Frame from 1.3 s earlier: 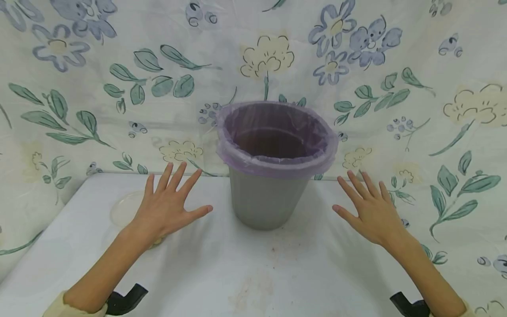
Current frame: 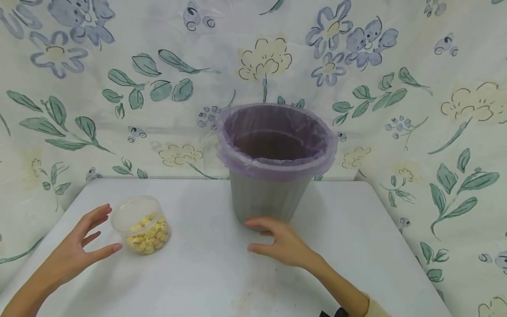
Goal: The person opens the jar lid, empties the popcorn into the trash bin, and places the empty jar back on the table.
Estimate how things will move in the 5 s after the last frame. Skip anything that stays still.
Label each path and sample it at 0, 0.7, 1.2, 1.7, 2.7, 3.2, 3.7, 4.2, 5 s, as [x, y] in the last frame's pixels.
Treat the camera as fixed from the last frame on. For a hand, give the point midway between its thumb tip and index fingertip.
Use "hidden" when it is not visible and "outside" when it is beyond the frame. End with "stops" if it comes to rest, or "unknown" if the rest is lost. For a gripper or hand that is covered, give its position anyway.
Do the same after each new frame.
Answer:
clear plastic jar: [143, 227] [143, 227] [143, 227] [143, 227] [147, 226] [158, 228] [177, 229] [207, 229] [236, 232]
clear round jar lid: [135, 214] [135, 214] [135, 214] [135, 214] [140, 214] [151, 215] [171, 215] [204, 218] [237, 218]
yellow popcorn: [148, 235] [148, 235] [148, 235] [148, 235] [151, 232] [165, 234] [188, 234] [223, 232] [240, 235]
left hand: [106, 220] [107, 220] [111, 219] [118, 217] [120, 216] [131, 217] [151, 219] [181, 219] [209, 216]
right hand: [235, 235] [198, 229] [177, 223] [157, 220] [150, 217] [162, 218] [180, 217] [202, 221] [225, 225]

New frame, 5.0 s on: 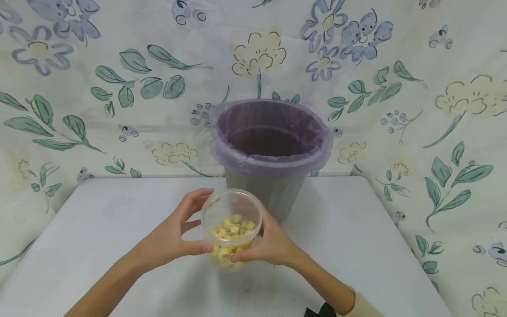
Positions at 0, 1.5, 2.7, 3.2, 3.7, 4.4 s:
clear plastic jar: [231, 232] [238, 250] [239, 272] [241, 265] [240, 251] [237, 266]
clear round jar lid: [232, 217] [237, 237] [240, 259] [240, 251] [239, 239] [238, 251]
yellow popcorn: [233, 240] [240, 253] [242, 273] [241, 267] [241, 253] [239, 267]
left hand: [204, 216] [227, 232] [227, 251] [230, 243] [226, 234] [222, 243]
right hand: [220, 225] [225, 241] [229, 266] [228, 253] [228, 243] [227, 259]

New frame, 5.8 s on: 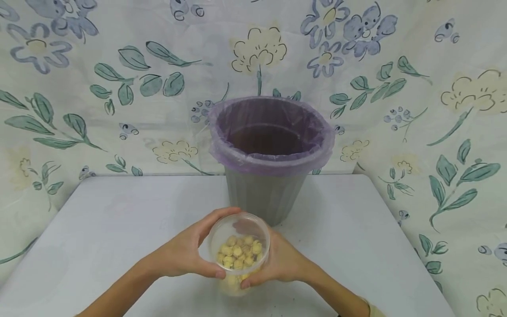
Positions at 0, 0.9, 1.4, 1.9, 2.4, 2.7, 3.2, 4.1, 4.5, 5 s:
clear plastic jar: [238, 255] [236, 260] [239, 246] [235, 256] [239, 245] [240, 246] [236, 254] [235, 253] [238, 246] [235, 250]
yellow popcorn: [239, 258] [238, 263] [241, 248] [236, 258] [241, 247] [240, 248] [237, 258] [235, 257] [239, 249] [236, 253]
left hand: [222, 238] [220, 240] [223, 231] [218, 233] [223, 230] [221, 227] [220, 233] stops

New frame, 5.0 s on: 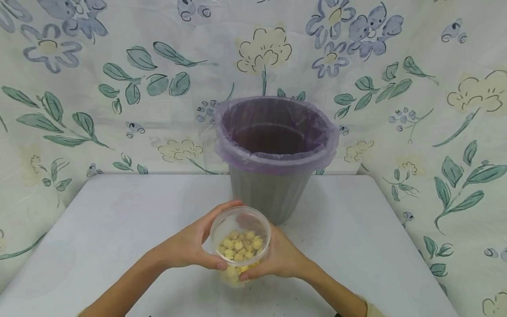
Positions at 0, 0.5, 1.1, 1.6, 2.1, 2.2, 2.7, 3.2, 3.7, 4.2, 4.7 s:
clear plastic jar: [239, 247] [242, 245] [256, 243] [272, 242] [290, 244] [292, 245] [304, 241] [317, 231] [331, 220] [344, 208] [357, 196]
clear round jar lid: [240, 235] [240, 228] [220, 224] [207, 226] [202, 235] [203, 237] [199, 257] [194, 261] stops
yellow popcorn: [240, 251] [244, 248] [257, 246] [272, 246] [288, 248] [291, 249] [303, 246] [314, 236] [327, 226] [337, 215] [350, 204]
left hand: [223, 230] [223, 224] [205, 220] [192, 224] [189, 231] [190, 233] [187, 246] [180, 256] [180, 247] [186, 207] [191, 171]
right hand: [228, 242] [230, 240] [243, 238] [260, 236] [276, 237] [279, 237] [292, 234] [305, 226] [319, 215] [330, 202] [342, 189]

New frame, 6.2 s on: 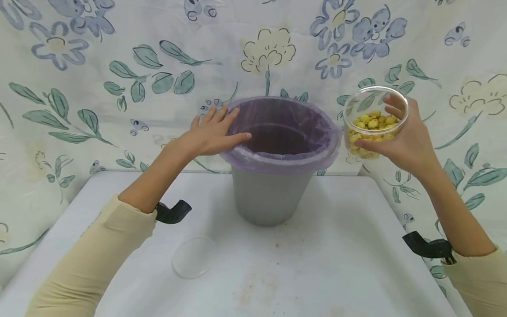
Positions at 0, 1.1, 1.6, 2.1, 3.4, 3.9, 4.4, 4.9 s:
clear plastic jar: [372, 123] [344, 99] [342, 98] [342, 97] [337, 85] [327, 95] [365, 105] [380, 151]
yellow popcorn: [372, 133] [337, 109] [334, 108] [331, 109] [307, 128] hidden hidden hidden
right hand: [356, 120] [329, 100] [325, 98] [325, 98] [313, 94] [312, 96] [350, 101] [367, 143]

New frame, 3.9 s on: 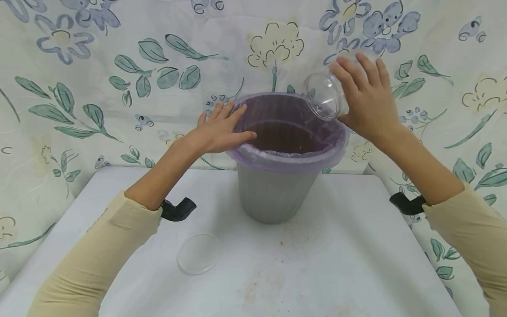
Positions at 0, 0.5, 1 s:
clear plastic jar: [337, 92] [375, 102] [390, 150]
right hand: [321, 93] [359, 98] [376, 141]

